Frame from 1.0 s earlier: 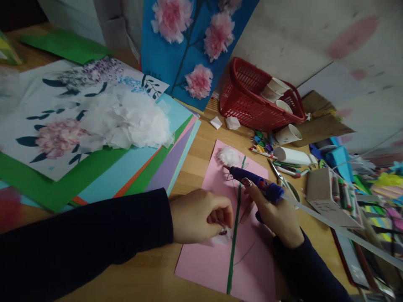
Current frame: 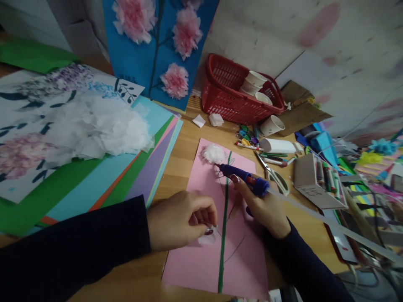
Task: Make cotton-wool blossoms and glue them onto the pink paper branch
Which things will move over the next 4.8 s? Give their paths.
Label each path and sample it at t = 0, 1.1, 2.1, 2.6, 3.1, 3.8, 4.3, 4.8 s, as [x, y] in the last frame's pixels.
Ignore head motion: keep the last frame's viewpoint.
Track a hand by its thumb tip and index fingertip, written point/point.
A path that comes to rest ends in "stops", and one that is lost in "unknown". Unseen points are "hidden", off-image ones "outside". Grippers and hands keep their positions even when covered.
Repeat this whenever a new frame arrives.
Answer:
blue hot glue gun: [248, 180] [255, 166] [328, 223] stops
flat wooden stick: [234, 208] [234, 208] [234, 208] [252, 195] [279, 176] [286, 188] [280, 188] [275, 186]
small white tissue piece: [208, 237] [207, 240] [207, 244] [210, 243] [217, 208] [245, 192] [242, 196] [247, 195]
left hand: [203, 228]/[214, 227] [202, 231]/[212, 229] [202, 238]/[208, 234] [222, 243]/[207, 221] [230, 207]/[212, 193] [251, 188]/[238, 173] [246, 194]/[235, 177] [261, 190]/[241, 178]
right hand: [233, 179]/[237, 191] [252, 153]/[245, 177] unknown

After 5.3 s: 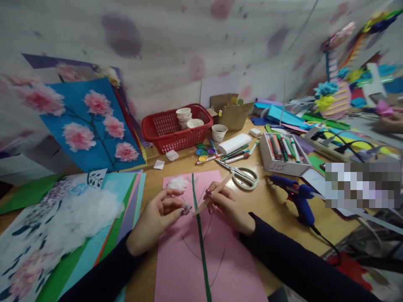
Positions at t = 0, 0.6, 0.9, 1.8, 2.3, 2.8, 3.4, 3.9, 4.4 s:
flat wooden stick: [214, 193] [211, 201] [210, 203] [209, 202] [186, 184] [187, 182] [186, 185] [184, 187] [182, 187]
small white tissue piece: [190, 211] [192, 221] [197, 227] [193, 223] [167, 194] [168, 193] [169, 191] hidden hidden
left hand: [188, 208]/[182, 195] [194, 219]/[192, 204] [199, 230]/[196, 209] [197, 223]/[191, 205] [161, 198]/[155, 182] [167, 194]/[163, 180] [168, 190]/[164, 176] stops
right hand: [207, 191]/[209, 197] [211, 185]/[211, 196] [205, 192]/[208, 203] [204, 196]/[203, 207] [177, 184]/[177, 193] [180, 181]/[179, 187] [180, 185]/[178, 191] [177, 187]/[176, 190] [176, 187]/[176, 190]

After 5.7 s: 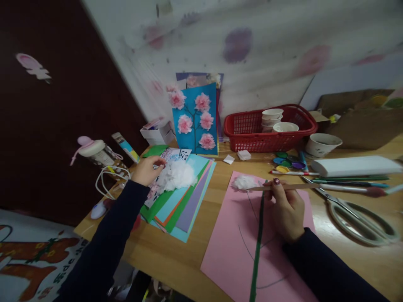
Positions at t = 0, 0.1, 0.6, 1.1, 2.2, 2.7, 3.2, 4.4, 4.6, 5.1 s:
flat wooden stick: [277, 187] [280, 187] [292, 187] [270, 193] [263, 195] [266, 200] [264, 199] [269, 189] stops
small white tissue piece: hidden hidden [169, 166] [243, 196] [241, 203] [243, 209] [242, 209] [241, 189] stops
left hand: [165, 164]/[166, 162] [165, 167]/[166, 167] [171, 165]/[168, 167] [245, 194]/[233, 185] [242, 201]/[235, 191] [244, 209]/[237, 193] [247, 212]/[241, 196] [218, 185]/[218, 182] [226, 187]/[223, 181] [237, 188]/[236, 173]
right hand: [273, 179]/[264, 188] [278, 178]/[268, 187] [287, 179]/[275, 187] [276, 184]/[265, 192] [266, 186]/[260, 194] [267, 187]/[263, 197] [264, 188]/[260, 199] [262, 185]/[255, 189] [260, 185]/[255, 190] [261, 184]/[255, 187]

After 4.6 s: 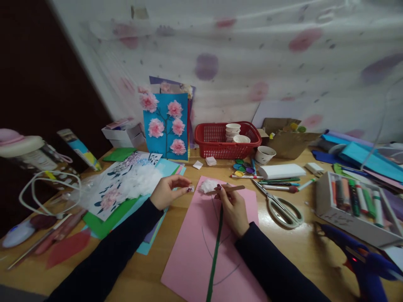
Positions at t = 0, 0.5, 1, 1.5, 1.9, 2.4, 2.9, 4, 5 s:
flat wooden stick: [225, 190] [225, 190] [223, 192] [221, 191] [220, 192] [220, 191] [225, 190] [232, 202] hidden
left hand: [191, 190]/[189, 185] [201, 192]/[202, 178] [203, 189]/[203, 176] [203, 190]/[203, 177] [203, 190]/[202, 177] [203, 191]/[201, 177] [201, 189]/[201, 177] [198, 192]/[205, 196] [137, 180]/[138, 176]
right hand: [220, 188]/[216, 192] [220, 187]/[217, 189] [217, 189]/[213, 190] [215, 189]/[212, 190] [214, 190]/[210, 191] [213, 189]/[210, 191] [218, 187]/[215, 188] [226, 196]/[235, 200] unknown

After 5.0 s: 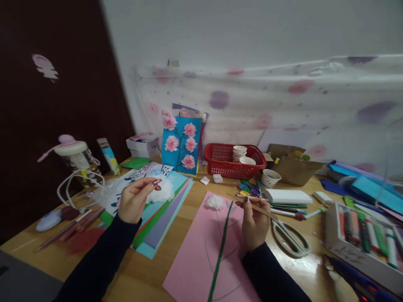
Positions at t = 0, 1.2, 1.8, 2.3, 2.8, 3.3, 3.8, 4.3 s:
flat wooden stick: hidden [254, 204] [255, 206] [255, 204] [230, 213] [226, 213] stops
small white tissue piece: hidden hidden hidden [149, 179] [213, 208] [207, 218] [207, 224] [205, 223]
left hand: [158, 184]/[158, 182] [125, 192]/[131, 187] [149, 177]/[149, 176] [151, 179]/[150, 178] [212, 214]/[207, 207] [209, 218]/[204, 212] [209, 223]/[208, 221] [210, 221]/[209, 221]

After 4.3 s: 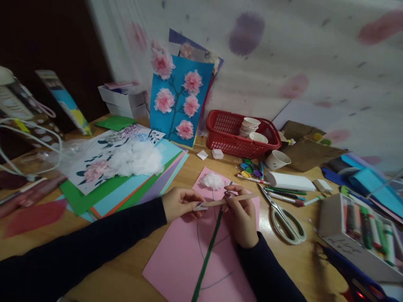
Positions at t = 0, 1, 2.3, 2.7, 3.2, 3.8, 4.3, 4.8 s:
flat wooden stick: [227, 200] [229, 203] [232, 192] [233, 190] [236, 192] [232, 191] [231, 190] [237, 191]
small white tissue piece: [201, 207] [203, 212] [208, 186] [211, 185] [211, 186] [211, 186] hidden hidden
left hand: [208, 207]/[204, 203] [210, 214]/[204, 210] [206, 200]/[196, 198] [205, 188]/[207, 188] [205, 184]/[209, 184] [205, 185]/[210, 180] [202, 184]/[209, 178] [202, 179]/[208, 176]
right hand: [226, 192]/[227, 189] [228, 194]/[228, 191] [238, 186]/[232, 184] [238, 185]/[233, 182] [239, 188]/[235, 183] [233, 188]/[230, 182] [232, 187]/[228, 181] [241, 187]/[239, 182]

